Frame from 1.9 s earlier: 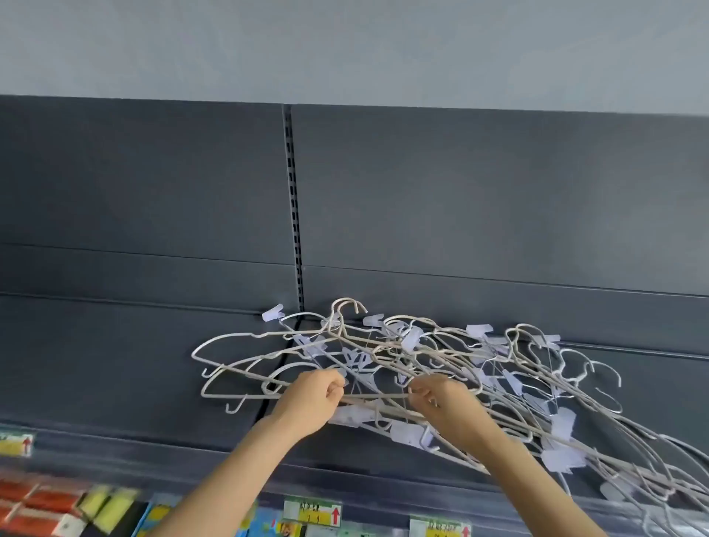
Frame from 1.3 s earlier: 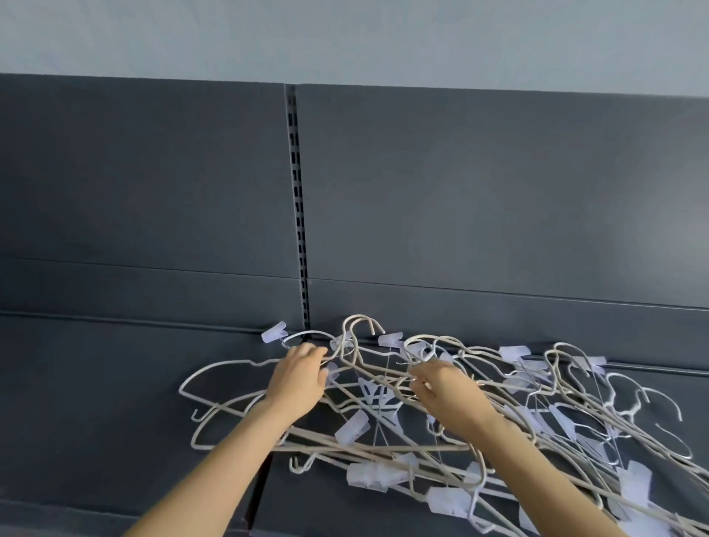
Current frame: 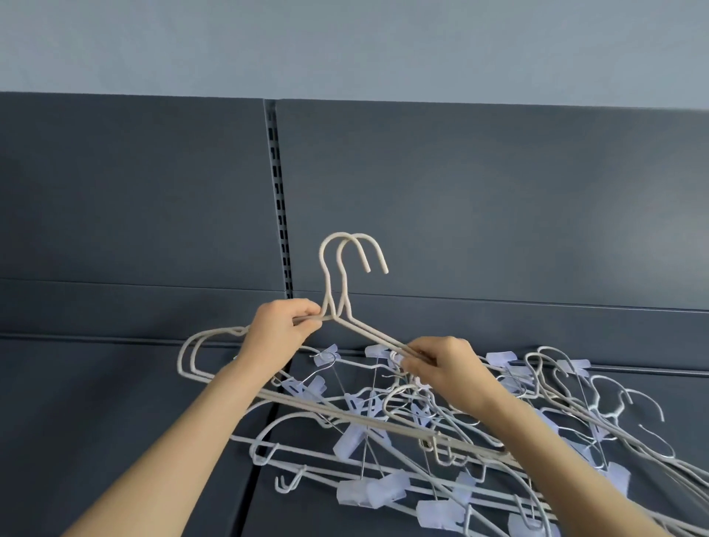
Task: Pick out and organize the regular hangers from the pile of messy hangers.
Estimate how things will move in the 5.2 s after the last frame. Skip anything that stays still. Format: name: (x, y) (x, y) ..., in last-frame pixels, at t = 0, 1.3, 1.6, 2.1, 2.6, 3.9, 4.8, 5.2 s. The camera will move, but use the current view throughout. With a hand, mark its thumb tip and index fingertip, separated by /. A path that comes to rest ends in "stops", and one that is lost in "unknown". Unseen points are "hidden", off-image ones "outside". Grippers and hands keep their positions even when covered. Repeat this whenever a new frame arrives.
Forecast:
pair of beige hangers: (338, 365) (318, 431) (209, 442) (4, 418) outside outside stops
left hand: (318, 321)/(323, 312) (291, 458)/(262, 354) (183, 518)/(152, 384) outside outside (127, 399)/(145, 377) (375, 410)/(380, 401) (442, 390)/(443, 395)
right hand: (400, 356)/(410, 369) (384, 364)/(380, 369) (301, 365)/(298, 377) (123, 363)/(112, 373) (106, 380)/(113, 375) (196, 407)/(212, 376) (467, 440)/(467, 407) (555, 438)/(551, 418)

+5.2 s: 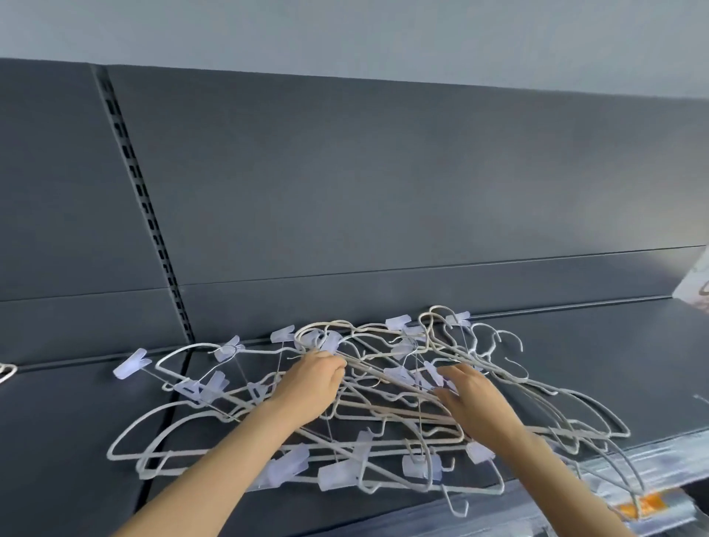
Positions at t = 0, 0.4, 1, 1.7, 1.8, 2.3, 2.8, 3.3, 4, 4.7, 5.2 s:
beige hanger: (449, 382) (449, 382) (444, 377) (438, 377) (440, 377) (452, 344) (480, 339) (472, 345) (413, 347) (399, 380) (413, 383)
beige hanger: (458, 382) (458, 382) (453, 377) (452, 376) (453, 377) (463, 343) (490, 339) (483, 345) (420, 347) (414, 379) (428, 384)
wire hanger with clips: hidden hidden hidden hidden (446, 332) (446, 332) (446, 332) (484, 328) (345, 326) (272, 389) hidden
left hand: (340, 360)/(343, 365) (394, 349)/(385, 352) (356, 327)/(356, 341) (316, 338)/(324, 348) (315, 338)/(321, 351) (314, 321)/(322, 328) (416, 270)/(412, 277) (468, 268)/(455, 285) (306, 243)/(307, 240) (300, 318)/(299, 303) (349, 356)/(341, 359)
right hand: (436, 383)/(435, 366) (464, 354)/(465, 354) (450, 354)/(447, 360) (462, 346)/(462, 359) (457, 345)/(458, 351) (482, 310)/(476, 309) (515, 314)/(507, 314) (504, 317)/(493, 313) (447, 316)/(442, 323) (438, 335)/(435, 340) (456, 363)/(451, 363)

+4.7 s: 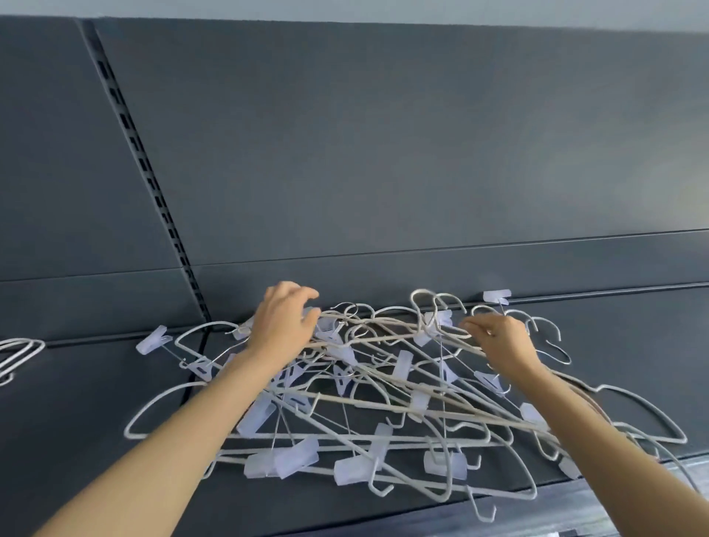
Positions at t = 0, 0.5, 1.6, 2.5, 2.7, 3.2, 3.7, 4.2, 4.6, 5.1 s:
beige hanger: (421, 371) (436, 375) (353, 318) (389, 253) (369, 242) (202, 292) outside outside outside outside
beige hanger: (438, 371) (453, 375) (480, 276) (405, 243) (378, 236) (204, 289) outside outside outside outside
left hand: (315, 303)/(315, 286) (368, 343)/(359, 346) (292, 292)/(305, 295) (315, 203)/(324, 203) (282, 194)/(282, 186) outside/(18, 266) outside outside outside outside
right hand: (466, 323)/(462, 328) (485, 354)/(479, 354) (529, 261)/(518, 252) (445, 223)/(447, 225) (425, 220)/(419, 212) (219, 255)/(212, 260) outside outside outside outside

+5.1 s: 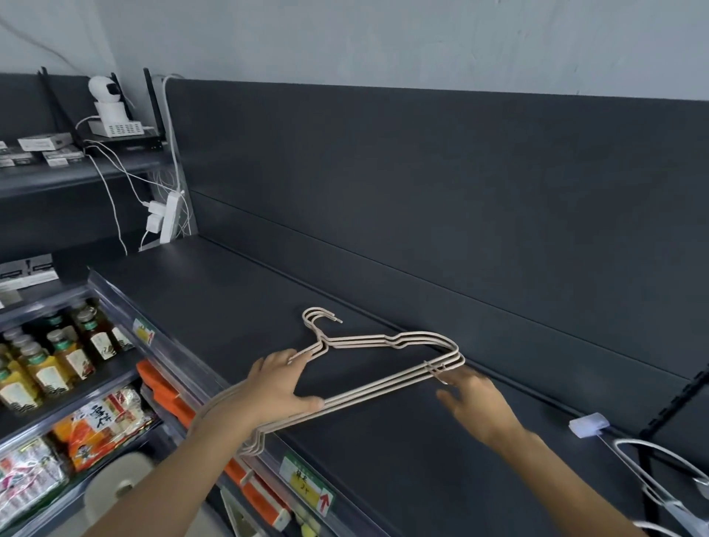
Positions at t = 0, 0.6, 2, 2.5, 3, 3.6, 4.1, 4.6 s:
beige hanger: (335, 372) (497, 390) stops
beige hanger: (337, 375) (497, 392) stops
wire hanger with clips: hidden outside outside outside outside (646, 509) (641, 514) (641, 514)
left hand: (324, 397)/(311, 343) (495, 441)/(491, 405) outside outside outside (675, 529)/(672, 496) outside outside
right hand: (439, 386)/(432, 365) (607, 494)/(612, 454) outside outside outside outside outside outside

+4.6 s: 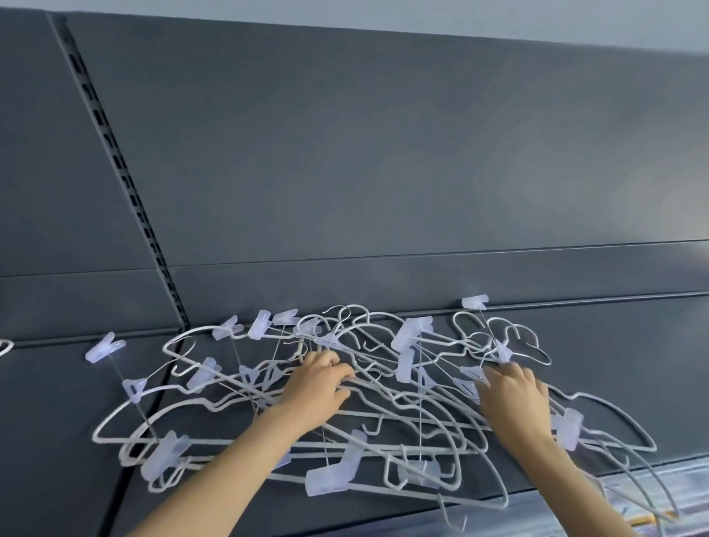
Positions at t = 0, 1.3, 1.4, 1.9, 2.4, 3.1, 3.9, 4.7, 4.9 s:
white hanger: (371, 393) (394, 333) (402, 329) (392, 340) (386, 340) (446, 324) (365, 382) (303, 395) (303, 396)
wire hanger with clips: (476, 376) (479, 375) (479, 375) (479, 375) (479, 375) (479, 375) (479, 375) (492, 323) (503, 344)
wire hanger with clips: (329, 341) (264, 304) (255, 302) (236, 309) (249, 305) (213, 379) (227, 380) hidden hidden
left hand: (351, 382)/(356, 366) (251, 305)/(263, 298) (241, 305)/(257, 296) (220, 317)/(227, 315) (238, 314)/(243, 315) (196, 377)/(219, 367) (345, 427)/(353, 347) (290, 431)/(298, 340) (293, 432)/(296, 344)
right hand: (483, 381)/(488, 383) (467, 323)/(463, 328) (475, 322)/(470, 326) (467, 338)/(463, 340) (466, 345)/(461, 353) (527, 347)/(519, 357) (450, 375)/(454, 395) (491, 326)/(504, 336) (497, 351)/(513, 360)

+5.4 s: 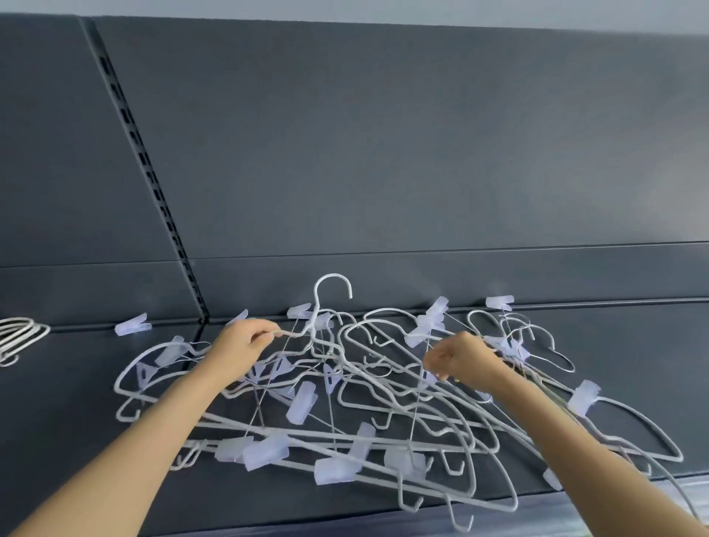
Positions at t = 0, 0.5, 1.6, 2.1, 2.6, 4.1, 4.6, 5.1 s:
white hanger: (301, 387) (281, 377) (289, 362) (315, 353) (337, 353) (363, 333) (331, 344) (318, 323)
white hanger: (349, 399) (316, 362) (413, 315) (475, 280) (517, 284) (620, 248) (504, 298) (494, 289)
left hand: (270, 332)/(283, 336) (241, 332)/(255, 339) (253, 319)/(257, 307) (281, 306)/(281, 312) (307, 300)/(312, 298) (334, 283)/(338, 281) (302, 292)/(306, 290) (285, 270)/(289, 266)
right hand: (434, 364)/(430, 369) (387, 325)/(392, 334) (505, 305)/(508, 313) (566, 292)/(567, 300) (655, 292)/(665, 301) outside (620, 320)/(618, 331) (606, 306)/(602, 319)

